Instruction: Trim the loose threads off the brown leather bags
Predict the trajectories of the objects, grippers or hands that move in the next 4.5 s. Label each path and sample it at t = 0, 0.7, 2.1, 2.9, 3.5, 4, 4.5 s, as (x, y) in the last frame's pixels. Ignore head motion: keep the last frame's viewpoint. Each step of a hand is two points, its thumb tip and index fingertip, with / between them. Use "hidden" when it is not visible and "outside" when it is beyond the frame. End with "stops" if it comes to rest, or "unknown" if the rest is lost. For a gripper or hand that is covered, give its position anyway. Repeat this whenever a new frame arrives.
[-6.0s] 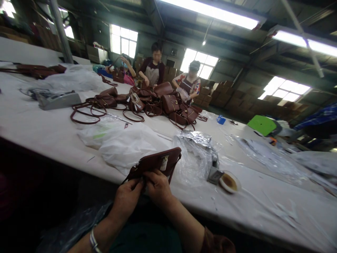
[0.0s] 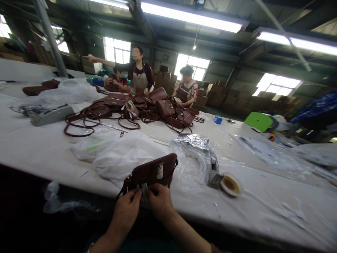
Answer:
small white wrapping strip: (144, 193) (141, 187) (138, 190) (139, 189) (138, 190) (138, 192) hidden
left hand: (142, 190)/(143, 198) (146, 185)/(146, 190) (141, 187)/(141, 193) (139, 189)/(140, 192) (139, 191)/(139, 199) (141, 187)/(141, 190) (142, 188)/(141, 190)
right hand: (148, 192)/(145, 193) (147, 191)/(143, 189) (146, 186)/(142, 185) (143, 183)/(140, 186) (141, 181)/(142, 189) (143, 185)/(141, 189) (143, 187)/(144, 190)

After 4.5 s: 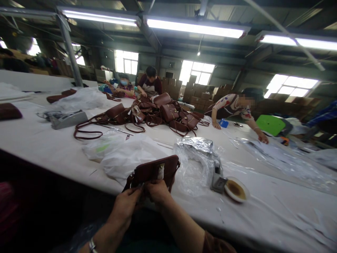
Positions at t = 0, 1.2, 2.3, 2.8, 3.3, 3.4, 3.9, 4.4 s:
right hand: (145, 186)/(146, 189) (144, 185)/(145, 189) (233, 168)/(231, 169) unknown

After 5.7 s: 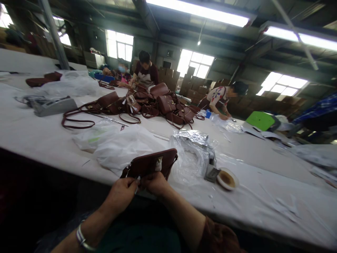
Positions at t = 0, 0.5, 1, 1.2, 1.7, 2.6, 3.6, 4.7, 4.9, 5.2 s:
small white wrapping strip: (137, 183) (139, 185) (141, 184) (142, 190) (144, 191) (145, 190) (138, 186) (139, 188) stops
left hand: (139, 180)/(140, 189) (140, 182)/(139, 193) (140, 183)/(142, 191) (140, 185)/(142, 193) (141, 189)/(142, 189) (140, 180)/(137, 184) (136, 179)/(136, 185) (139, 183)/(139, 183) stops
right hand: (141, 184)/(140, 186) (139, 182)/(140, 183) (146, 180)/(144, 184) (140, 181)/(141, 184) (142, 183)/(139, 180) (141, 181)/(138, 179) (140, 183)/(141, 182) stops

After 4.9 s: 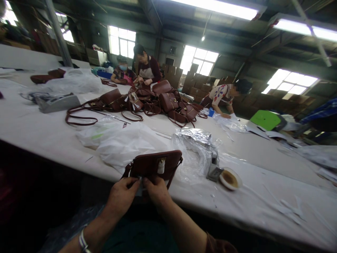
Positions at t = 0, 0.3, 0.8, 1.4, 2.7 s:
right hand: (144, 180)/(143, 180) (144, 177)/(144, 181) (141, 178)/(145, 182) (142, 179)/(141, 182) (154, 160)/(151, 152)

